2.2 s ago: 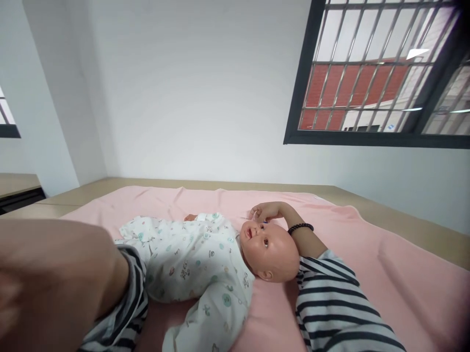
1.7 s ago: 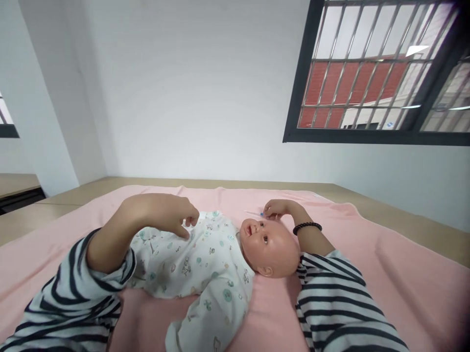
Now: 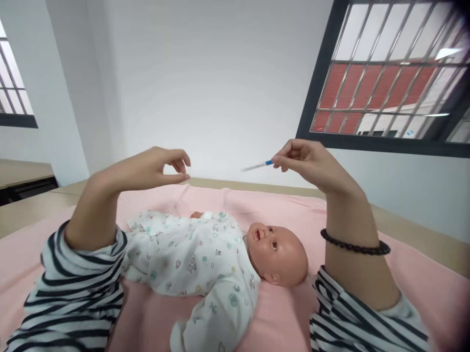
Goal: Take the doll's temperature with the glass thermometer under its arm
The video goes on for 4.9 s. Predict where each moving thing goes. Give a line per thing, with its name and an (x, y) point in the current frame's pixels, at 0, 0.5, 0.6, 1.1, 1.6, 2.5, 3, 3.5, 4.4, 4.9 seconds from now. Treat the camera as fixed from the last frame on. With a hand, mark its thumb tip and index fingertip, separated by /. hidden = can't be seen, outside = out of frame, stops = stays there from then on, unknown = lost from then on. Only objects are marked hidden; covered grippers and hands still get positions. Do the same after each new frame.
glass thermometer with blue end: (259, 165) (240, 167) (239, 172) (234, 173) (230, 177) (323, 123) hidden (281, 165) outside (306, 148)
left hand: (190, 177)/(189, 170) (209, 187)/(211, 167) (212, 193)/(216, 183) (199, 181)/(200, 176) (198, 187)/(205, 181) (153, 127)/(143, 126) (151, 128)/(144, 127) (164, 135)/(158, 136) (164, 142)/(156, 142) (168, 146)/(162, 146)
right hand: (276, 155)/(285, 158) (259, 160)/(267, 160) (259, 163)/(267, 161) (262, 186)/(266, 171) (258, 191)/(261, 179) (323, 137)/(325, 140) (420, 104)/(393, 117) (311, 155)/(318, 152) (409, 123)/(402, 124) (358, 131)/(360, 137)

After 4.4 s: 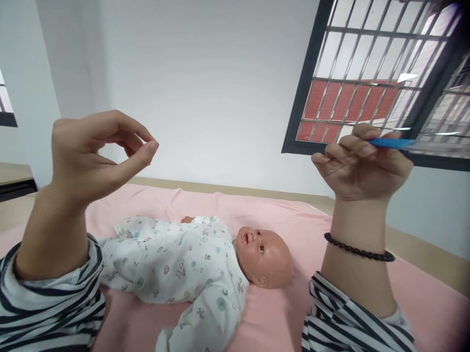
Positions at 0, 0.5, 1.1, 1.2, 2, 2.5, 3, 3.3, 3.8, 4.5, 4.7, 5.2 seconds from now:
glass thermometer with blue end: (417, 145) (286, 156) (260, 185) (253, 194) (243, 226) (236, 230) hidden hidden hidden hidden hidden hidden
left hand: (156, 147)/(148, 146) (159, 150)/(154, 150) (195, 176)/(192, 178) (218, 201)/(217, 201) (227, 244)/(224, 243) (218, 231)/(219, 235) (211, 237)/(214, 242) (199, 234)/(201, 234) (197, 232)/(196, 230) (203, 234)/(202, 230) (205, 239)/(203, 234) (203, 234)/(202, 229)
right hand: (368, 138)/(364, 138) (330, 142)/(333, 147) (272, 171)/(278, 173) (264, 185)/(270, 186) (248, 222)/(248, 224) (248, 215)/(245, 208) (230, 249)/(228, 239) (217, 250)/(227, 244) (233, 241)/(234, 234) (231, 244)/(239, 244) (232, 245)/(236, 245) (236, 241)/(241, 243)

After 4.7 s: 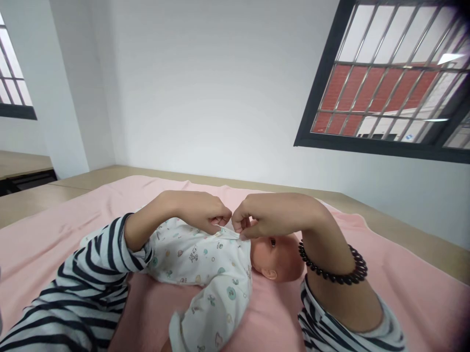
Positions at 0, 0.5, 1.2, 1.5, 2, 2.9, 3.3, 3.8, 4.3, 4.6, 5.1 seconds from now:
left hand: (215, 230)/(214, 225) (213, 225)/(213, 221) (222, 236)/(219, 232) (220, 220)/(207, 221) (200, 230)/(198, 222) (199, 236)/(201, 230) (195, 231)/(196, 226) (195, 232)/(197, 227) (196, 229)/(193, 223) (190, 226)/(190, 223) (183, 216)/(187, 218)
right hand: (244, 237)/(247, 237) (247, 234)/(252, 236) (254, 232)/(253, 236) (254, 231)/(255, 236) (253, 233)/(257, 238) (254, 232)/(256, 238) stops

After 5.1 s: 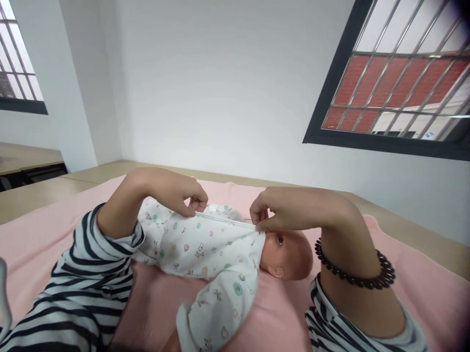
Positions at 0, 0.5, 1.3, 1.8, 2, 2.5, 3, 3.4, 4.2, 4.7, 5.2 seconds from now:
glass thermometer with blue end: hidden hidden hidden hidden (254, 219) (256, 219) (257, 220) (255, 188) (234, 217) stops
white patterned baby onesie: (206, 248) (202, 266) (198, 275) (196, 270) stops
left hand: (190, 212)/(193, 213) (161, 261)/(167, 267) (191, 245)/(204, 228) unknown
right hand: (264, 227)/(265, 233) (282, 280)/(274, 284) (244, 255)/(240, 243) (244, 217)/(247, 210) (260, 201)/(259, 184) (258, 222)/(255, 219) (264, 224)/(265, 222) (264, 196)/(269, 198) (244, 221)/(236, 218) (245, 221)/(233, 217) (246, 219)/(235, 210)

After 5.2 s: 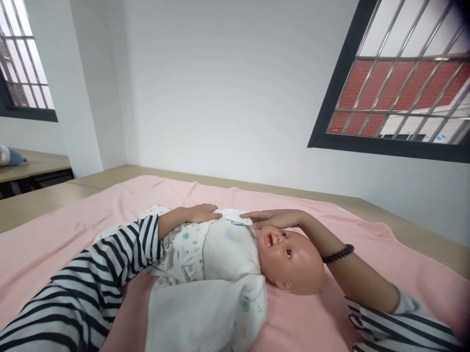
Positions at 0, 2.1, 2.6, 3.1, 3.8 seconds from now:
white patterned baby onesie: (200, 280) (190, 273) (191, 265) (196, 266) (203, 258)
right hand: (251, 228)/(239, 217) (241, 337)/(232, 323) (239, 308)/(225, 309) (262, 287)/(239, 284) (261, 219)/(258, 216)

